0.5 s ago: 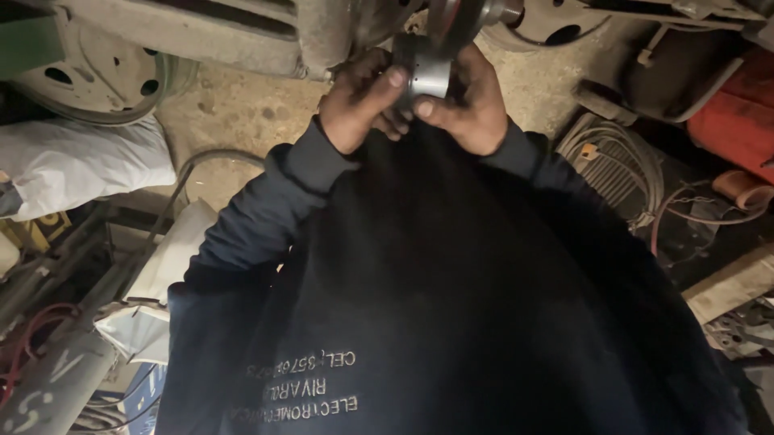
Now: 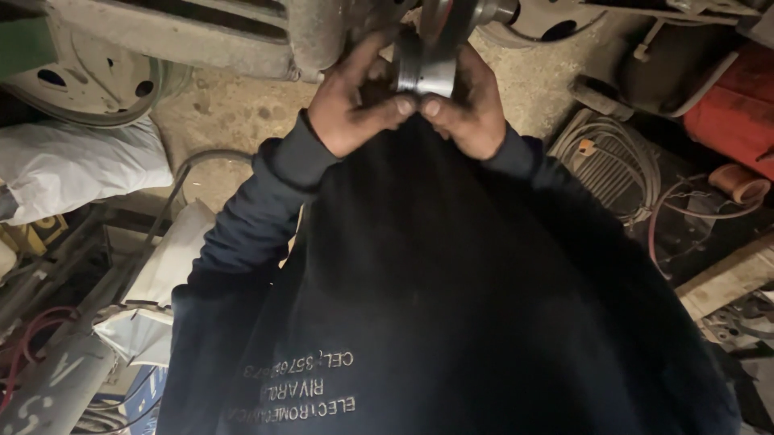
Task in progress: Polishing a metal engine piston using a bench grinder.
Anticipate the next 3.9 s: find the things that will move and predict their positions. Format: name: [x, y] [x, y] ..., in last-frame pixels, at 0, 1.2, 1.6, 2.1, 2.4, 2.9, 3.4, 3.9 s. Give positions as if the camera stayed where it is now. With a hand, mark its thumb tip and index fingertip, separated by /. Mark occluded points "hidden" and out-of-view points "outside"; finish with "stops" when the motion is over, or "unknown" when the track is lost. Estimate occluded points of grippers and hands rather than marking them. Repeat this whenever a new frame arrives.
silver metal engine piston: [424, 66] [408, 73] [420, 73] [412, 69] [434, 69] [416, 71] [430, 68] [412, 63]
left hand: [409, 101]/[398, 21] [391, 78]/[389, 55] [402, 71]/[399, 59] [383, 64]/[384, 46] [420, 108]/[404, 33] [405, 101]/[394, 38] [416, 95]/[405, 48] [395, 77]/[392, 47]
right hand: [428, 107]/[422, 49] [407, 115]/[403, 50] [426, 102]/[416, 60] [414, 98]/[415, 61] [450, 89]/[422, 63] [419, 115]/[416, 56] [451, 113]/[429, 59] [436, 101]/[413, 56]

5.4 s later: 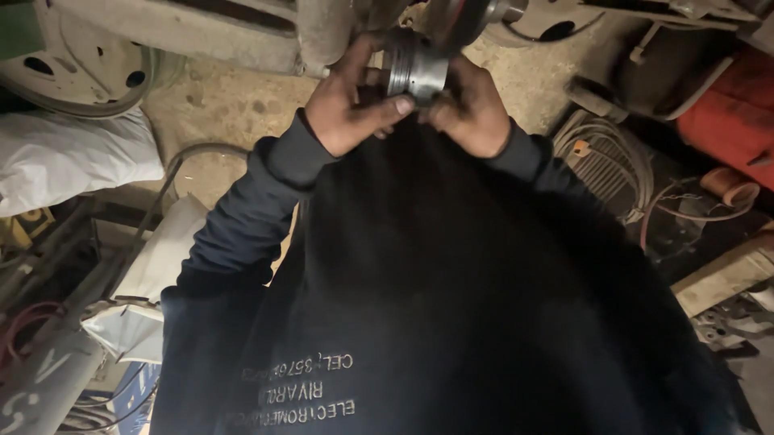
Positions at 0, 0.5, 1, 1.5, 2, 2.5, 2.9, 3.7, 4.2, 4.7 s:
silver metal engine piston: [417, 69] [428, 71] [421, 64] [429, 62] [425, 59] [423, 58] [414, 54] [413, 76] [435, 81] [429, 74]
left hand: [405, 106]/[392, 40] [421, 104]/[411, 55] [411, 99]/[399, 63] [414, 94]/[403, 58] [412, 87]/[399, 66] [406, 79]/[391, 56] [396, 68]/[390, 51] [412, 118]/[391, 24] [432, 132]/[416, 53] [428, 121]/[408, 50]
right hand: [441, 106]/[417, 63] [434, 130]/[432, 48] [427, 115]/[418, 40] [435, 107]/[422, 50] [441, 100]/[420, 45] [438, 94]/[423, 48] [426, 89]/[412, 53] [449, 102]/[416, 69] [450, 125]/[439, 68] [443, 117]/[431, 72]

